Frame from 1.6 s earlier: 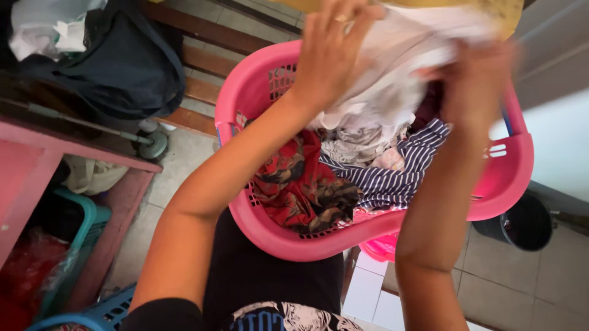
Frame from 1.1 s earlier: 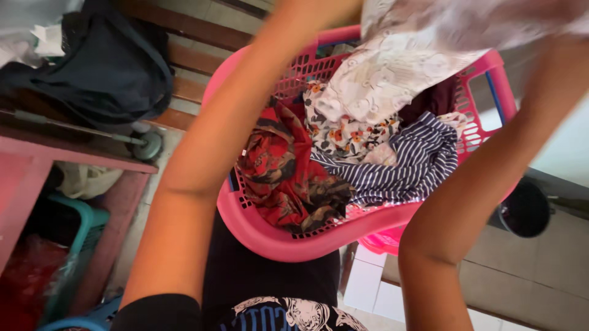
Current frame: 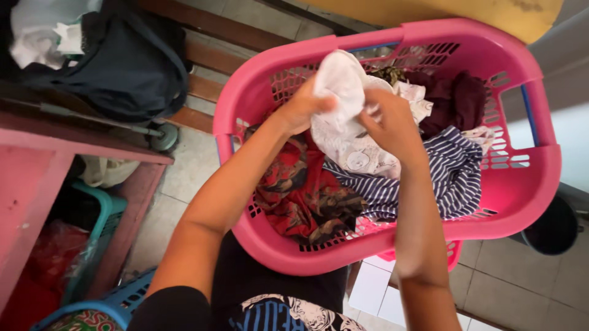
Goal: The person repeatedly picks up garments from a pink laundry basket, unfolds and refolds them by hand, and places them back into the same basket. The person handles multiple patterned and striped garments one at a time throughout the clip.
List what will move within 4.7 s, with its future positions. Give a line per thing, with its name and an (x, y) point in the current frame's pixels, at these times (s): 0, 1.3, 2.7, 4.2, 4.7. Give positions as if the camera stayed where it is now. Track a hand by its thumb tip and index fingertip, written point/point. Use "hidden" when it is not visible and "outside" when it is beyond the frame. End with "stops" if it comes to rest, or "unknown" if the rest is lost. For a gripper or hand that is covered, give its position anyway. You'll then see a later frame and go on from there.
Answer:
white bear-print garment: (350, 120) (351, 101) (359, 118) (331, 129) (371, 106)
left hand: (337, 104)/(350, 72) (332, 78)/(341, 75) (325, 103)/(347, 86) (330, 75)/(339, 74) (347, 82)/(357, 68)
right hand: (360, 112)/(362, 93) (362, 121)/(382, 80) (407, 94)/(420, 70) (357, 114)/(373, 92) (419, 76)/(475, 50)

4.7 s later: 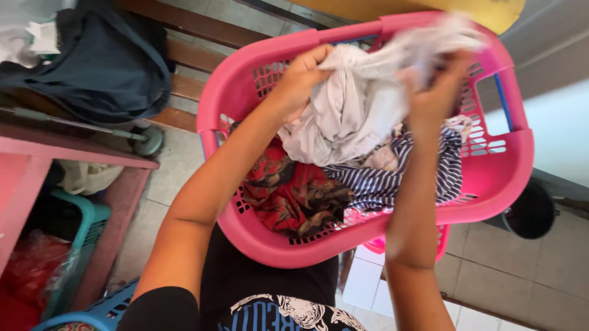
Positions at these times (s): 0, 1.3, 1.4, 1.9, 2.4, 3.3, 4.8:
white bear-print garment: (359, 99) (337, 100) (330, 109) (350, 88) (440, 130) (387, 86) (314, 121)
left hand: (335, 75)/(345, 62) (293, 49)/(291, 53) (314, 49)/(311, 56) (222, 32)/(235, 8) (199, 31)/outside (348, 64)/(331, 38) (333, 96)/(345, 58)
right hand: (404, 68)/(457, 43) (405, 64)/(429, 60) (361, 104)/(388, 62) (455, 56)/(471, 62) outside outside/(569, 77) (370, 107)/(387, 88)

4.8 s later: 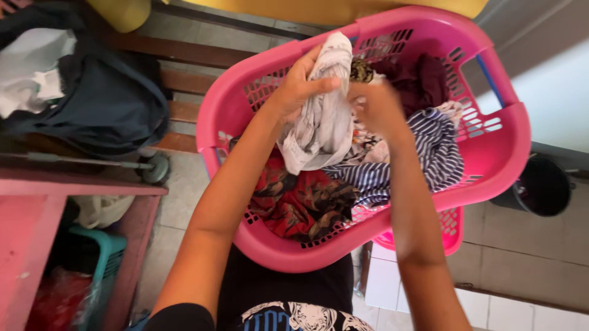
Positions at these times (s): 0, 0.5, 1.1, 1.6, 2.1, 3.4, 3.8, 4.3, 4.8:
white bear-print garment: (320, 110) (339, 98) (346, 98) (354, 96) (330, 109) (279, 61) (286, 68) (339, 108) (347, 125)
left hand: (333, 83)/(339, 46) (318, 91)/(322, 65) (316, 89)/(325, 74) (320, 108)/(309, 79) (314, 93)/(317, 69) (271, 37)/(273, 26) (276, 42)/(278, 29) (346, 122)/(339, 66) (340, 104)/(338, 90)
right hand: (372, 88)/(385, 67) (364, 89)/(387, 49) (394, 66)/(408, 48) (402, 55)/(400, 70) (335, 111)/(337, 95) (316, 106)/(322, 108) (319, 99)/(328, 80) (376, 72)/(375, 83) (350, 107)/(355, 76)

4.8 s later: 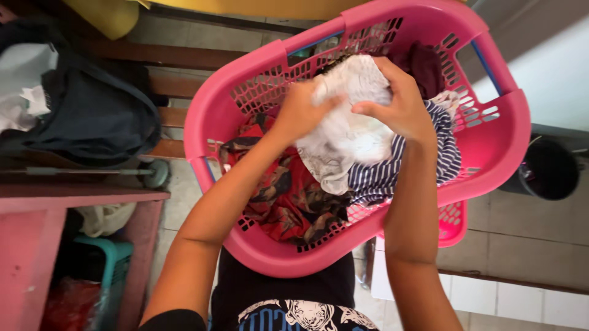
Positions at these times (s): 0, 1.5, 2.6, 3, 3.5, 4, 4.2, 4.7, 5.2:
white bear-print garment: (348, 124) (379, 93) (365, 102) (305, 80) (371, 53) (353, 98) (351, 116) (324, 100) (314, 118)
left hand: (341, 102)/(338, 88) (329, 96)/(337, 91) (348, 144)/(352, 146) (249, 24)/(244, 21) (266, 12)/outside (323, 130)/(320, 106) (308, 81)/(310, 74) (272, 64)/(258, 45) (284, 85)/(292, 78)
right hand: (350, 106)/(355, 74) (440, 80)/(442, 34) (407, 61)/(440, 25) (346, 120)/(359, 90) unknown

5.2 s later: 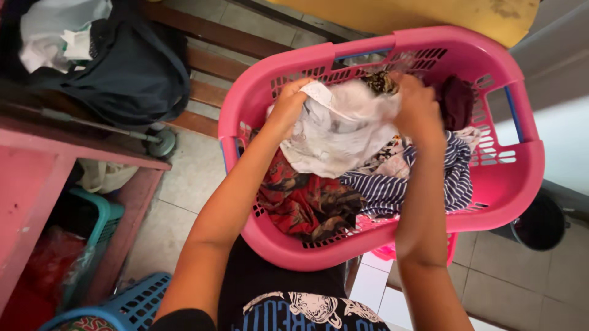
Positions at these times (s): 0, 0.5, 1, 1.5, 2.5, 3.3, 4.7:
white bear-print garment: (339, 127) (351, 121) (324, 122) (328, 119) (411, 116) (366, 110) (357, 102)
left hand: (315, 89)/(324, 84) (316, 105)/(314, 93) (319, 97)/(323, 72) (334, 92)/(345, 76) (335, 120)/(336, 102) (325, 95)/(331, 82) (309, 69)/(310, 60)
right hand: (383, 105)/(386, 75) (406, 90)/(403, 78) (347, 109)/(348, 101) (350, 116)/(359, 76) (454, 84)/(457, 80) (432, 87)/(445, 67) (471, 79)/(459, 85)

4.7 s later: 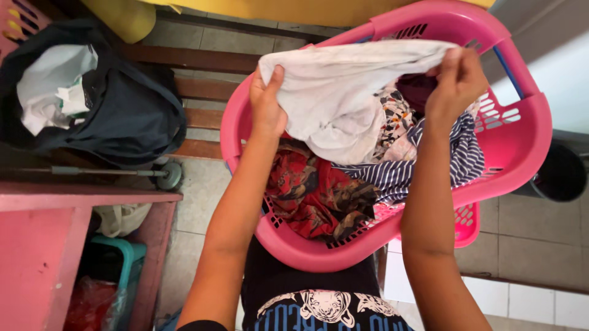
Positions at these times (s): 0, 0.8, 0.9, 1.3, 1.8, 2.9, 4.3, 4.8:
white bear-print garment: (339, 92) (344, 116) (346, 115) (345, 110) (372, 89) (341, 100) (346, 64) (388, 66)
left hand: (284, 70)/(285, 61) (329, 82)/(323, 82) (324, 76)/(319, 79) (314, 70)/(315, 75) (342, 84)/(347, 63) (322, 88)/(323, 52) (270, 19)/(260, 7) (243, 28)/(247, 20)
right hand: (449, 44)/(439, 52) (382, 78)/(391, 80) (383, 74)/(392, 75) (420, 47)/(414, 61) unknown

